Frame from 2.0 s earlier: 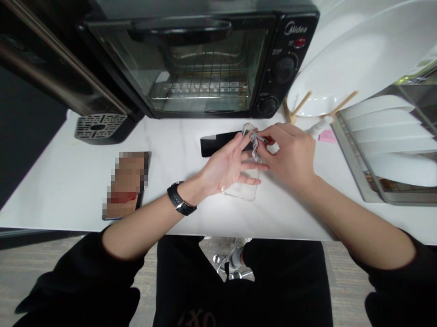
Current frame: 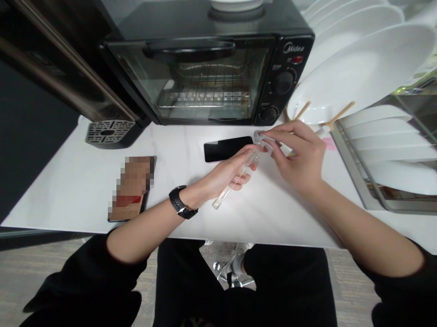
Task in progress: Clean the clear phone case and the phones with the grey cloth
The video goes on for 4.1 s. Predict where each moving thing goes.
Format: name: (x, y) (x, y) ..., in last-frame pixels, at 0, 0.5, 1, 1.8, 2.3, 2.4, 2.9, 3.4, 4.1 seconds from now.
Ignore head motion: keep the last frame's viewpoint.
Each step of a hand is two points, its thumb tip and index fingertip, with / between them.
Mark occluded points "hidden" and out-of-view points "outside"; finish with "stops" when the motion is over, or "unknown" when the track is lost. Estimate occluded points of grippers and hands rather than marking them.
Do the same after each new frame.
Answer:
grey cloth: (262, 141) (257, 142) (231, 178) (225, 192) (252, 146) (239, 165) (241, 162) (232, 175) (255, 142)
left hand: (257, 147)/(265, 155) (253, 150)/(257, 157) (256, 155)/(261, 153) (255, 153)/(262, 151) (254, 154)/(255, 155) (255, 155)/(259, 151) (256, 154)/(258, 152) (256, 156)/(260, 152) (254, 149)/(254, 154)
right hand: (270, 138)/(259, 135) (260, 150)/(252, 145) (235, 188)/(235, 186) (228, 203)/(229, 200) (255, 158)/(245, 154) (244, 175)/(240, 172) (245, 170)/(238, 169) (237, 186)/(231, 186) (261, 150)/(251, 144)

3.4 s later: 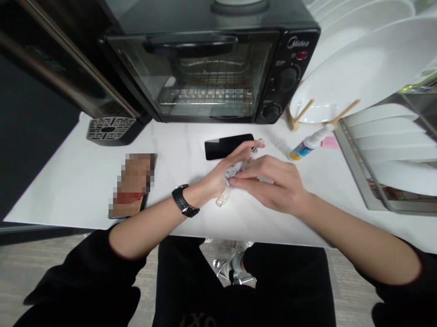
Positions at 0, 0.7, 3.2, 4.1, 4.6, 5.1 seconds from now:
clear phone case: (239, 172) (237, 172) hidden hidden (231, 181) (243, 185)
grey cloth: (233, 174) (257, 140) (234, 172) (233, 171) (241, 158) (265, 162)
right hand: (238, 185)/(232, 184) (262, 149)/(253, 142) (239, 185)/(225, 183) (237, 181)/(224, 181) (244, 177)/(230, 174) (266, 165)/(263, 158)

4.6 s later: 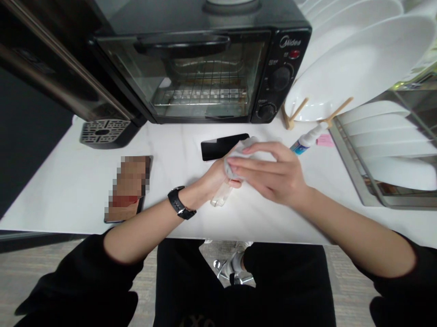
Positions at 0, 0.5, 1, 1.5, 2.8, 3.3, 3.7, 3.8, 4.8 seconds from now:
clear phone case: (229, 182) (240, 185) (246, 164) (249, 160) (242, 168) (244, 165) (247, 163) (246, 164) (244, 168)
grey cloth: (237, 158) (261, 162) (267, 149) (295, 135) (256, 161) (259, 155) (273, 143) (264, 149) (256, 157)
left hand: (249, 155)/(247, 159) (263, 161)/(268, 166) (259, 167)/(282, 130) (250, 166)/(277, 131) (260, 178)/(271, 149) (261, 176)/(271, 138) (254, 171)/(265, 160) (253, 171)/(266, 159) (259, 180)/(264, 146)
right hand: (241, 178)/(226, 174) (263, 164)/(258, 158) (261, 152)/(256, 149) (302, 139)/(306, 122) (258, 171)/(247, 165) (258, 166)/(253, 143) (277, 150)/(267, 139) (270, 152)/(259, 142) (264, 174)/(252, 170)

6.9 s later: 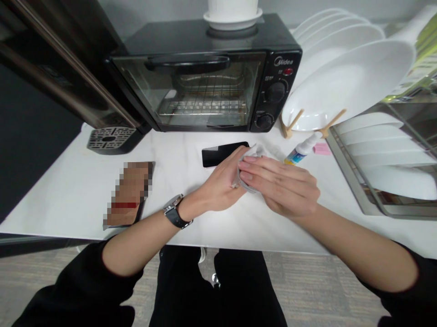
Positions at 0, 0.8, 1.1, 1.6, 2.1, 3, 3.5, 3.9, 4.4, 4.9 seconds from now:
grey cloth: (249, 165) (246, 170) (247, 166) (257, 156) (245, 178) (255, 166) (256, 159) (254, 171) (254, 152) (253, 165)
left hand: (257, 185)/(258, 170) (255, 186)/(259, 167) (259, 185)/(264, 160) (254, 180)/(262, 154) (259, 185)/(261, 158) (258, 185)/(261, 157) (254, 182)/(259, 159) (257, 183)/(261, 157) (251, 181)/(258, 160) (258, 185)/(260, 162)
right hand: (255, 186)/(243, 176) (254, 190)/(240, 182) (259, 177)/(245, 169) (268, 158)/(261, 146) (255, 182)/(234, 180) (278, 183)/(274, 173) (265, 167)/(250, 157) (269, 200)/(251, 187) (269, 159)/(255, 150) (264, 185)/(251, 179)

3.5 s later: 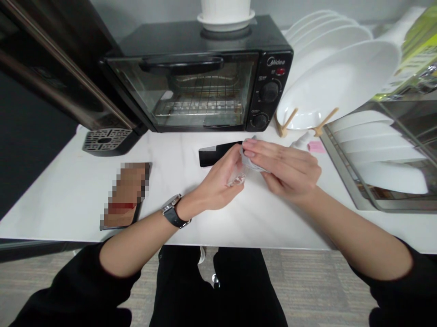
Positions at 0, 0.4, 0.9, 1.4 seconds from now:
grey cloth: (251, 156) (248, 168) (248, 149) (247, 163)
right hand: (260, 165)/(244, 155) (263, 197)/(245, 183) (264, 157)/(248, 147) (259, 182)/(245, 175)

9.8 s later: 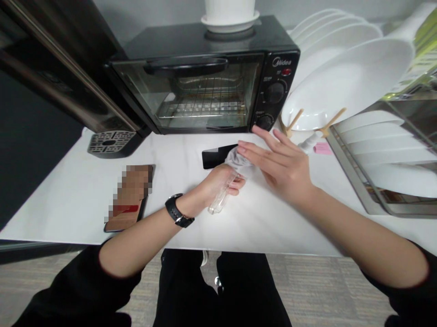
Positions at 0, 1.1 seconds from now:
left hand: (246, 169)/(238, 170) (253, 168)/(251, 173)
right hand: (256, 163)/(234, 154) (261, 152)/(242, 141)

